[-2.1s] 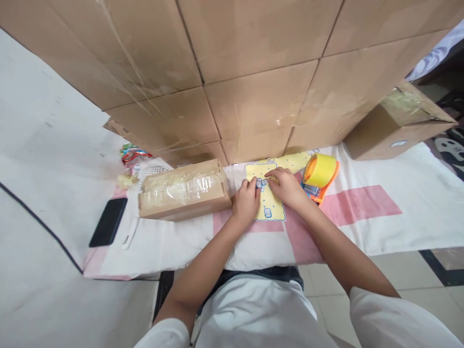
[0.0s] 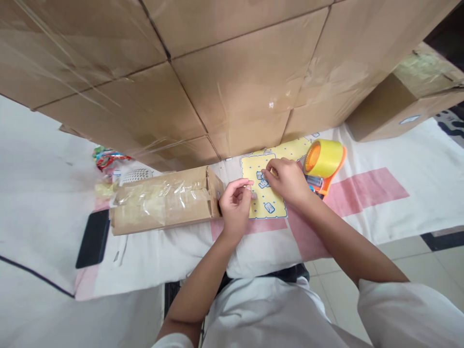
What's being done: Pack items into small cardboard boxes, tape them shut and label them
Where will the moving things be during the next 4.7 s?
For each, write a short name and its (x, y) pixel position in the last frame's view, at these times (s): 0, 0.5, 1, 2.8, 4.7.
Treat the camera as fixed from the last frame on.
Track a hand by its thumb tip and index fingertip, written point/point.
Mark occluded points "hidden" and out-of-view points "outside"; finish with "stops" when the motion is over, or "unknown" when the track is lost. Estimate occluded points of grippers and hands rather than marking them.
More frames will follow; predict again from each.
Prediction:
small blue and white label sticker: (253, 190) (249, 189) (252, 186) (231, 211) (220, 205)
left hand: (251, 185)/(249, 182) (245, 184)/(244, 182) (248, 186)/(245, 183) (227, 251)/(221, 252) unknown
right hand: (265, 170)/(267, 174) (253, 193)/(252, 196) (257, 186)/(253, 191) (235, 207)/(237, 214) (225, 201)/(221, 206)

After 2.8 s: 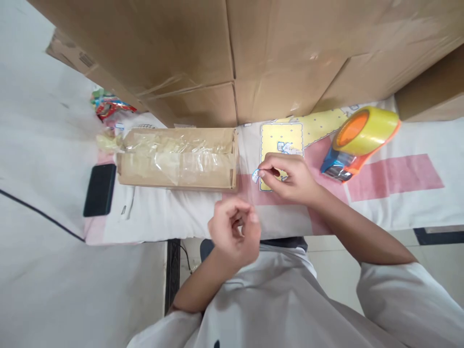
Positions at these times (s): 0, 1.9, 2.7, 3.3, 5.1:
long taped cardboard box: (178, 159) hidden (178, 160) (179, 160) (191, 144)
small blue and white label sticker: (256, 175) (239, 170) (239, 167) (236, 168) hidden
right hand: (261, 171)/(262, 180) (246, 167)/(240, 172) (242, 168)/(242, 166) (244, 189)/(233, 163) (273, 208)/(310, 130)

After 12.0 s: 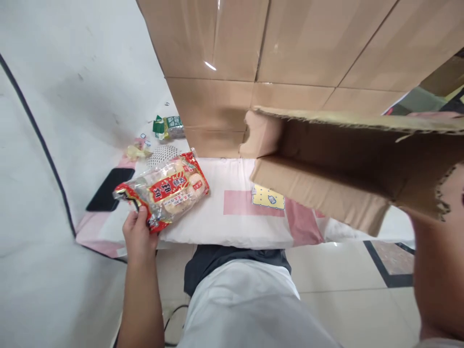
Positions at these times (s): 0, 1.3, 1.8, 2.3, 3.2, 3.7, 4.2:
small cardboard box with worn flaps: hidden hidden (202, 195) (208, 188) (219, 175) (214, 177) (217, 169)
red rice cracker packet: (165, 190) (196, 185) (204, 187) (222, 160) stops
left hand: (148, 204)/(142, 219) (160, 176)/(149, 180) (184, 200)/(158, 191) (157, 210)/(135, 171) (220, 190)/(201, 169) (230, 189)/(227, 168) (228, 184)/(228, 155)

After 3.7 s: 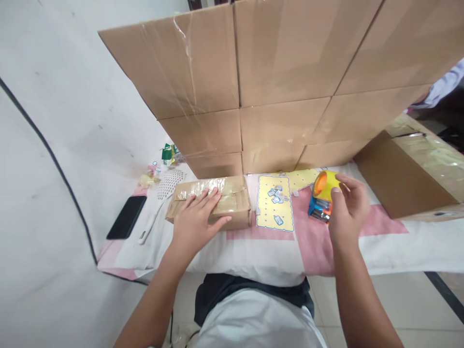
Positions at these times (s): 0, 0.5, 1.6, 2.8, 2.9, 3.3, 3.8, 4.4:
small cardboard box with worn flaps: (210, 203) (208, 197) (202, 197) stops
orange tape dispenser with yellow roll: (324, 194) (322, 194) (296, 192) (309, 191) (310, 192) (314, 191) stops
left hand: (227, 215)/(222, 193) (224, 212)/(218, 184) (303, 209)/(303, 213) (313, 215)/(309, 219) (313, 216)/(310, 219) (320, 218)/(316, 224) (321, 226)/(315, 236) (313, 224)/(309, 230)
right hand: (326, 188)/(325, 178) (332, 175)/(330, 178) (300, 186)/(292, 182) (306, 180)/(306, 180) (306, 179)/(307, 180) (315, 175)/(313, 178) (330, 172)/(317, 176) (341, 169)/(314, 176)

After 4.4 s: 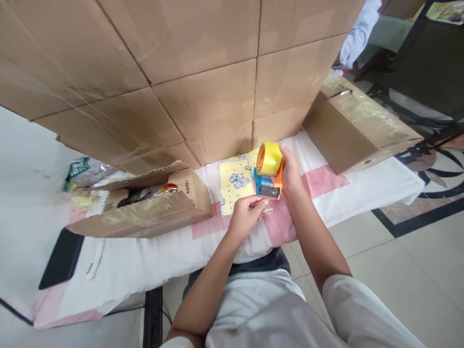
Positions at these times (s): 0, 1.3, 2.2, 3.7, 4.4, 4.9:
orange tape dispenser with yellow roll: (269, 169) (274, 156) (273, 165) stops
strip of clear tape: (268, 207) (250, 193) (208, 217) (130, 197) (144, 199) (146, 198)
left hand: (270, 200)/(269, 206) (249, 187)/(253, 190) (202, 215)/(204, 199) (130, 203)/(140, 190) (127, 208)/(136, 189) (136, 211)/(139, 194)
right hand: (284, 139)/(265, 151) (266, 160)/(270, 153) (220, 219)/(223, 228) (87, 188)/(113, 196) (140, 189)/(143, 193) (150, 185)/(152, 189)

